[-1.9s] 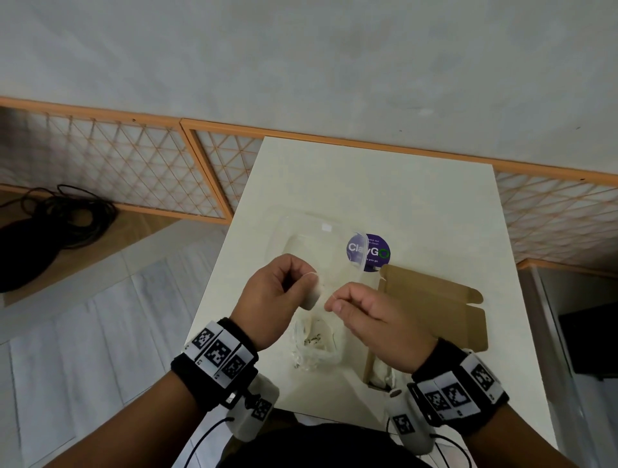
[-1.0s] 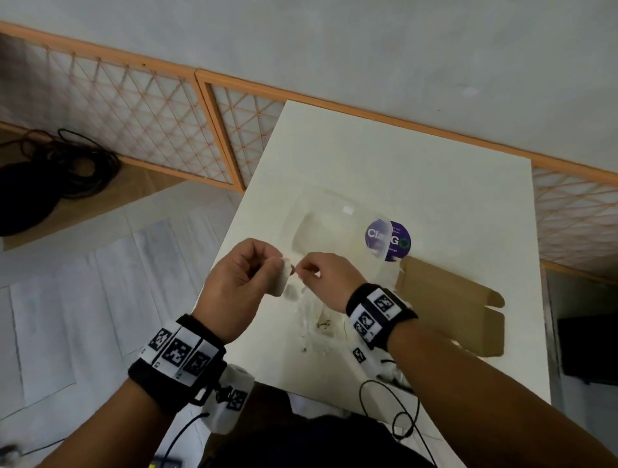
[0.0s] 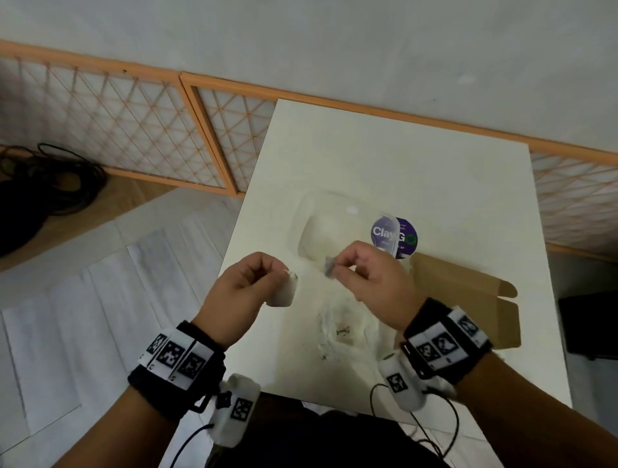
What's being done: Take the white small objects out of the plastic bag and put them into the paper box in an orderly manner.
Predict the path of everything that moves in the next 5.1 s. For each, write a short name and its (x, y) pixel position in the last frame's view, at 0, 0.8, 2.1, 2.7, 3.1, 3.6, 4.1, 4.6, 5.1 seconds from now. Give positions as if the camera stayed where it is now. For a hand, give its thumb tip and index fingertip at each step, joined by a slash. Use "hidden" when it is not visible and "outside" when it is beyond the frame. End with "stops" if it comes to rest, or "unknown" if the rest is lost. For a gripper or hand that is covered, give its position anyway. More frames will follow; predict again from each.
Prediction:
small white pouch: (283, 290) (425, 289) (436, 302) (415, 252) (330, 269) (310, 299) (318, 294) (387, 308) (410, 296)
small white pouch: (330, 266) (465, 271) (510, 248) (425, 249) (336, 269) (315, 299) (323, 294) (390, 309) (412, 297)
small white pouch: hidden hidden hidden hidden hidden hidden hidden (437, 280) (458, 279)
left hand: (281, 274)/(282, 281) (485, 285)/(465, 283) (492, 308)/(482, 307) (449, 239)/(453, 238) (342, 253)/(341, 254) (316, 282)/(316, 282) (322, 278)/(325, 257) (412, 295)/(411, 294) (449, 289)/(446, 286)
right hand: (335, 266)/(338, 269) (538, 298)/(510, 271) (583, 265)/(568, 260) (457, 264)/(455, 256) (363, 318)/(350, 313) (333, 325)/(327, 313) (361, 313)/(363, 314) (456, 271)/(451, 278) (473, 289)/(477, 296)

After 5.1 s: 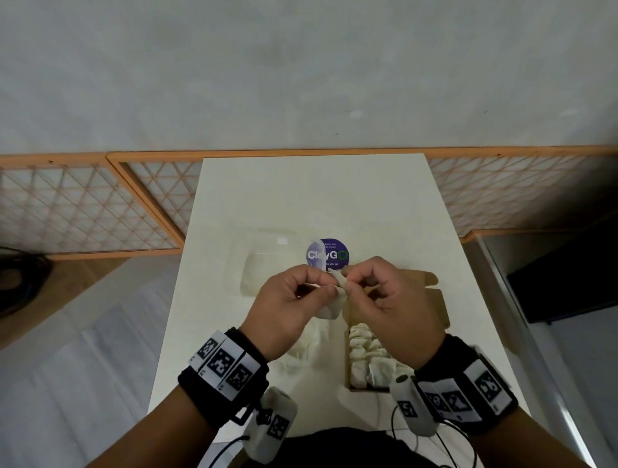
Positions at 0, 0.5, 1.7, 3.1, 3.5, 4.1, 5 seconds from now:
small white pouch: (328, 306) (322, 286) (340, 316) (434, 352) hidden hidden hidden
small white pouch: (330, 306) (324, 287) (342, 316) (434, 352) hidden hidden hidden
small white pouch: (338, 280) (342, 299) (365, 277) (438, 327) (425, 366) hidden hidden
left hand: (332, 290)/(334, 288) (324, 273)/(331, 270) (343, 306)/(344, 305) (324, 303)/(324, 304) (307, 322)/(308, 323) (288, 362)/(294, 342) (298, 350)/(297, 352)
right hand: (351, 285)/(353, 289) (349, 287)/(347, 267) (376, 271)/(384, 271) (439, 328)/(446, 327) (429, 358)/(430, 361) (353, 358)/(348, 352) (315, 354)/(314, 354)

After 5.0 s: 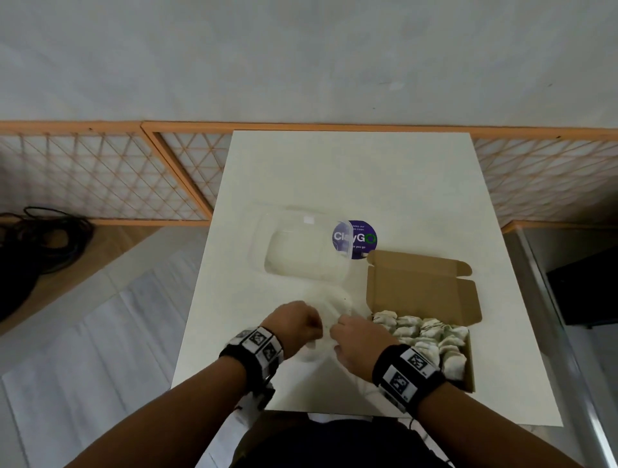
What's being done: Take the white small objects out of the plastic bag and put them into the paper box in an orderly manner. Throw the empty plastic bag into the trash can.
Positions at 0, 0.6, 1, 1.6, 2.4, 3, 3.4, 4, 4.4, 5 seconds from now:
clear plastic bag: (326, 323) (326, 323) (326, 323) (326, 323) (326, 323) (326, 323) (342, 317) (375, 279) (376, 250) (417, 246)
small white pouch: hidden (360, 280) (361, 270) (420, 310) (435, 356) hidden hidden hidden hidden hidden
left hand: (319, 331)/(317, 333) (335, 270)/(339, 264) (338, 262)/(342, 272) (344, 303)/(337, 312) (313, 358)/(312, 342) (326, 321)/(305, 296) (317, 310)/(318, 294) (405, 283)/(366, 238) (380, 225)/(368, 230) (397, 238)/(408, 204)
right hand: (335, 337)/(334, 336) (388, 260)/(351, 269) (369, 283)/(368, 266) (431, 310)/(431, 310) (439, 367)/(443, 363) (410, 359)/(415, 359) (367, 365)/(376, 310) (382, 233)/(388, 245) (387, 233)/(375, 206) (435, 187)/(378, 202)

